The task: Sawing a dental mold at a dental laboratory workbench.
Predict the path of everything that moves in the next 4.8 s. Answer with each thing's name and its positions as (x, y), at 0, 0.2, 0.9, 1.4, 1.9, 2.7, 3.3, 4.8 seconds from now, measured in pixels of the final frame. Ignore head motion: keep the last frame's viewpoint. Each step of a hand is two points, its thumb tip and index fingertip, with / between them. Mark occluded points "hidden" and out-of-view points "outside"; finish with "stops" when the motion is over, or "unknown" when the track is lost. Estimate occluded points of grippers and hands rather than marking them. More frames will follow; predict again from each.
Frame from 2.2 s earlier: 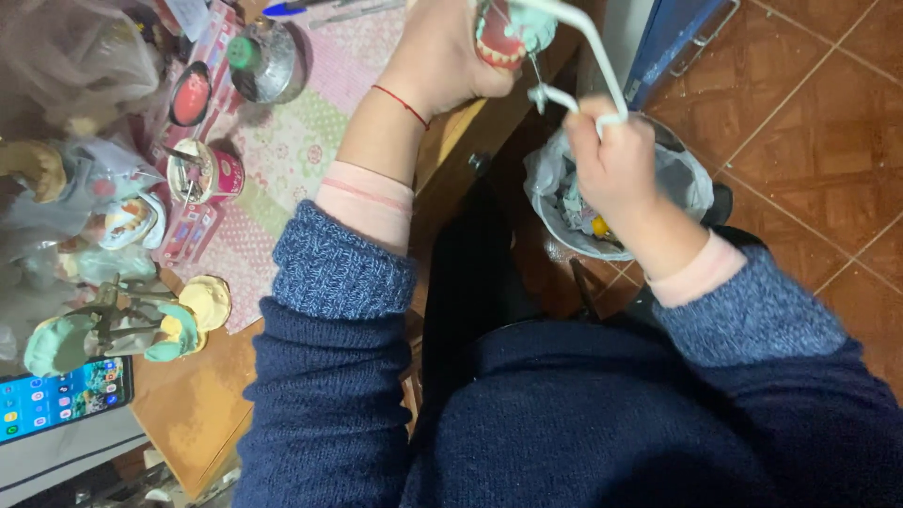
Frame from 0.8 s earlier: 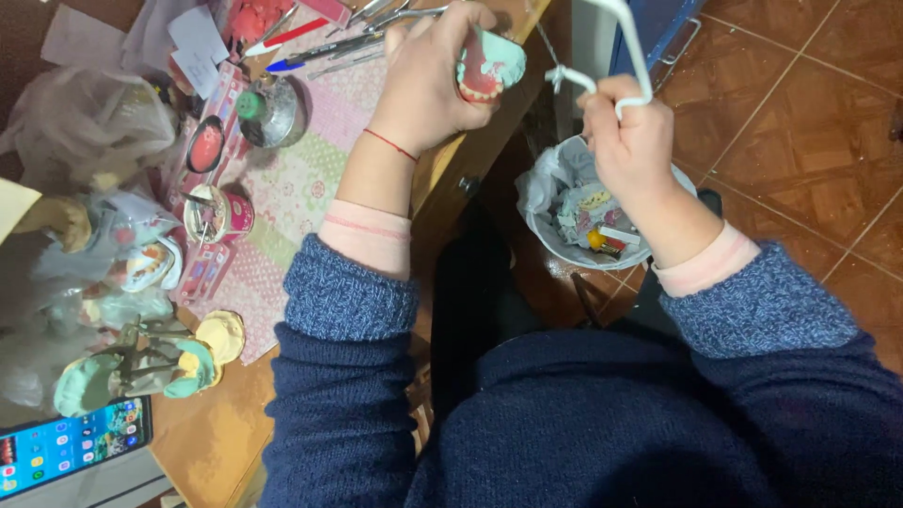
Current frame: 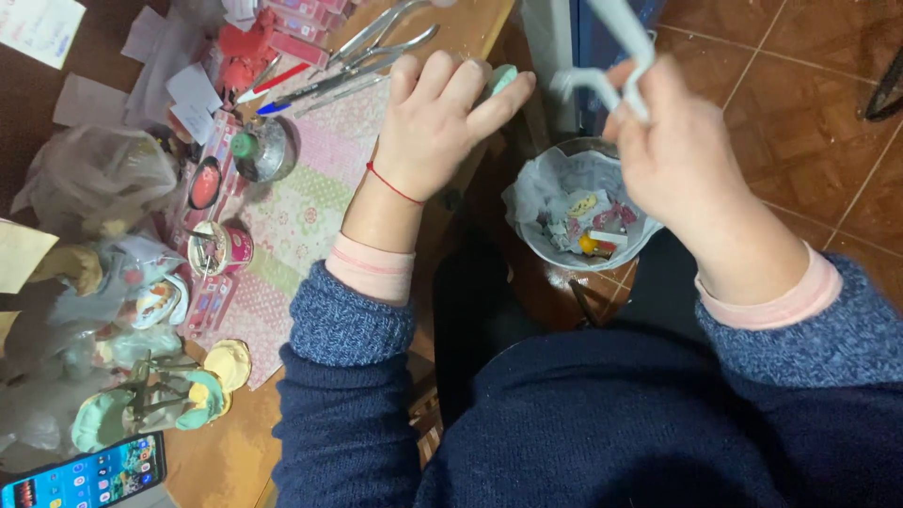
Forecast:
green and pink dental mold: (501, 80) (505, 81) (417, 12) (475, 33) (421, 84) (421, 84) (417, 87) hidden
white-framed coping saw: (621, 35) (613, 40) (810, 24) (830, 28) (684, 71) (574, 77) (504, 82) (482, 104)
left hand: (483, 101)/(525, 77) (486, 101)/(529, 76) (448, 29)/outside (494, 78)/outside (458, 129)/(382, 79) (442, 128)/(401, 45) (444, 137)/(394, 53) unknown
right hand: (615, 119)/(602, 93) (612, 118)/(605, 90) (742, 98)/(745, 77) (752, 110)/(758, 92) (650, 139)/(655, 127) (572, 145)/(565, 127) (521, 135)/(516, 120) (507, 135)/(496, 130)

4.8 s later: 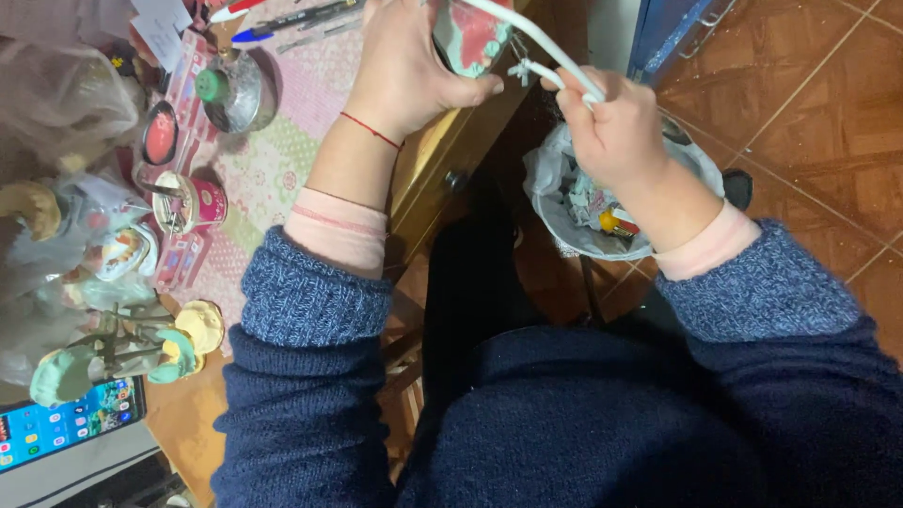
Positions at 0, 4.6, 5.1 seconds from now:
white-framed coping saw: (547, 49) (552, 51) (577, 77)
right hand: (573, 93)/(559, 84) (570, 100)/(566, 104) (581, 118)/(578, 121)

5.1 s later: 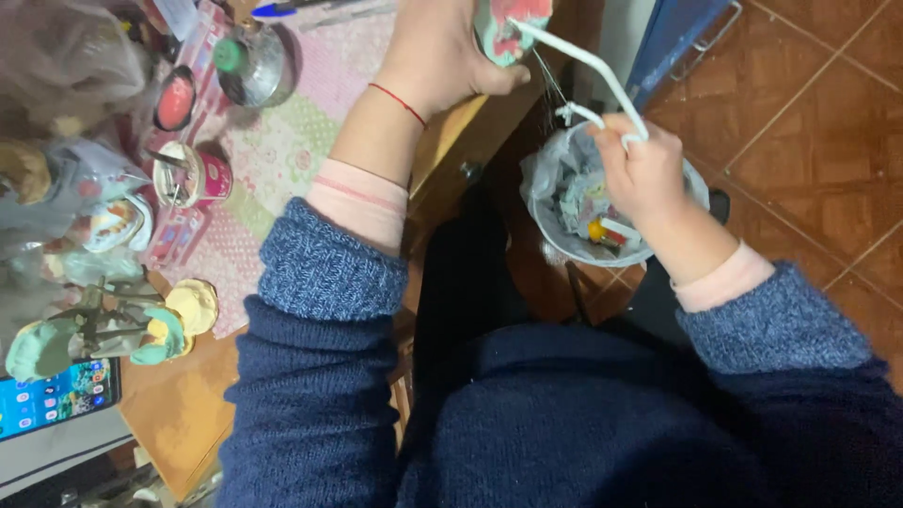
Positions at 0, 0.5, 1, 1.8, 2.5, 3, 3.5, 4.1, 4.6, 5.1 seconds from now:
green and pink dental mold: (507, 24) (512, 25) (504, 13) (510, 20) (516, 21) (514, 15) (513, 9) (512, 4) (514, 7) outside
white-framed coping saw: (595, 75) (586, 53) (577, 33) (574, 44) (591, 70) (576, 46) (576, 35) (576, 46) outside outside
right hand: (596, 114)/(592, 118) (591, 101)/(588, 103) (586, 87)/(581, 94) (583, 92)/(577, 93) (594, 120)/(586, 122) (586, 107)/(578, 109) (588, 107)/(581, 109) (608, 103)/(605, 98) (638, 63)/(631, 61) (783, 44)/(781, 16)

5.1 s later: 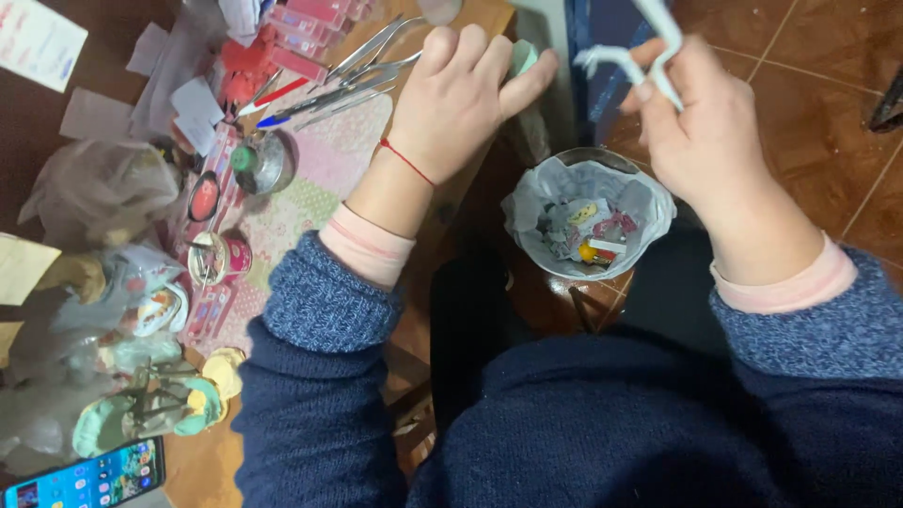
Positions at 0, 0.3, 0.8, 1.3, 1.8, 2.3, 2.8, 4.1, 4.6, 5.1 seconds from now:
green and pink dental mold: (521, 61) (535, 67) (435, 89) (433, 97) (439, 98) (441, 96) stops
white-framed coping saw: (649, 25) (626, 27) (627, 36) (503, 93) (523, 101) (529, 102) (522, 97) (536, 87) (528, 89) (532, 95)
left hand: (499, 82)/(541, 53) (522, 89)/(558, 72) (440, 132)/(424, 52) (452, 137)/(426, 64) (456, 135)/(428, 62) (457, 134)/(433, 63) (455, 137)/(435, 64) stops
right hand: (645, 84)/(637, 66) (662, 93)/(644, 71) (618, 119)/(604, 113) (517, 148)/(512, 154) (526, 149)/(526, 160) (531, 151)/(531, 160) (524, 144)/(523, 155) (528, 140)/(522, 153) stops

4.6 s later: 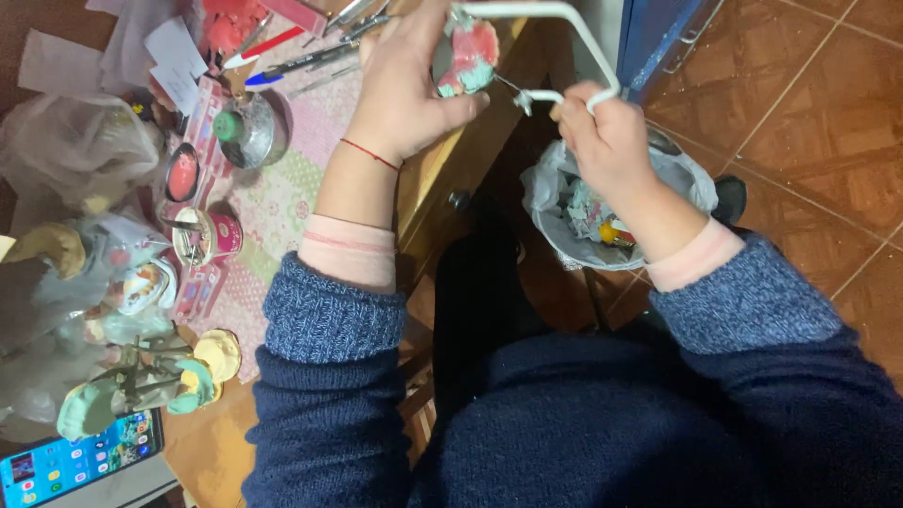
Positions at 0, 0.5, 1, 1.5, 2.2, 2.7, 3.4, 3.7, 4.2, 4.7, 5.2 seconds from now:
green and pink dental mold: (467, 56) (468, 54) (470, 53) (465, 53) (462, 42) (466, 34) (524, 82) (523, 82) (452, 53) (453, 74) (454, 75)
white-framed coping saw: (567, 38) (571, 46) (572, 24) (550, 46) outside (488, 9) (639, 9) outside (633, 27) (537, 76) (531, 90)
left hand: (475, 106)/(456, 4) (478, 106)/(462, 8) (479, 105)/outside (481, 103)/(459, 13) (481, 101)/outside (488, 96)/(448, 2) (501, 100)/(561, 82) (505, 104)/(571, 81) (497, 108)/(407, 20) (482, 129)/(429, 40) (485, 132)/(448, 41)
right hand: (568, 102)/(560, 119) (567, 107)/(560, 125) (562, 102)/(553, 121) (554, 112)/(552, 125) (509, 51)/(507, 29) (490, 53)/(487, 36) (701, 78)/(677, 55) (704, 91)/(682, 62) (632, 119)/(616, 97) (569, 127)/(571, 114) (560, 126)/(557, 117)

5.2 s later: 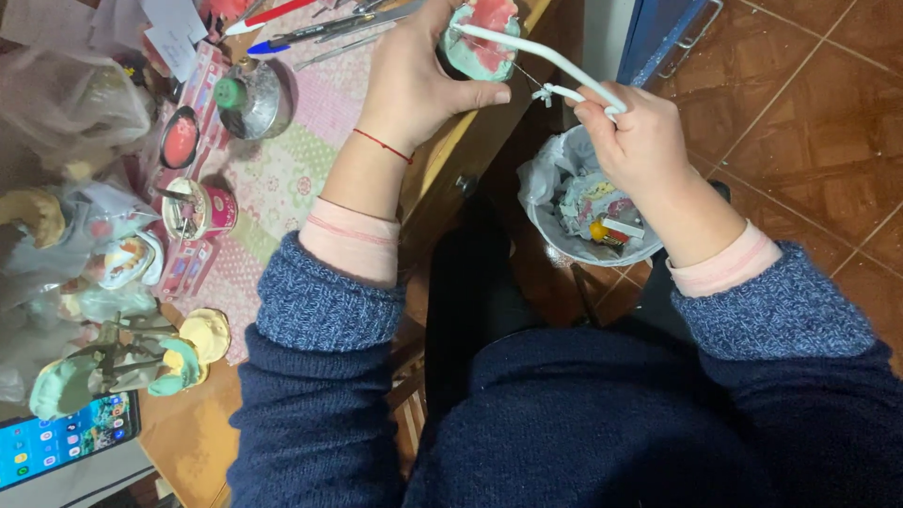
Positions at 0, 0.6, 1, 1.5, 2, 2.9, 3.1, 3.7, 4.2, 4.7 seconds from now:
green and pink dental mold: (480, 38) (481, 42) (480, 44) (478, 42) (478, 44) (472, 43) (474, 45) (478, 43) (476, 41) (590, 58)
white-framed coping saw: (553, 62) (559, 71) (548, 71) (566, 86) (572, 90) (557, 79) (545, 75) (569, 89) (563, 82) (811, 24)
left hand: (505, 100)/(476, 1) (504, 98)/(478, 26) (504, 95)/(480, 31) (501, 97)/(479, 22) (501, 97)/(482, 28) (497, 93)/(475, 36) (497, 92)/(474, 34) (497, 95)/(480, 25) (498, 97)/(481, 15) (560, 72)/(599, 9)
right hand: (579, 102)/(576, 92) (578, 113)/(577, 113) (576, 115)/(574, 118) (578, 125)/(575, 127) (579, 131)/(575, 131) (569, 121)/(566, 122) (566, 122)/(564, 126) (573, 133)/(572, 133) (578, 126)/(576, 130) (757, 98)/(768, 75)

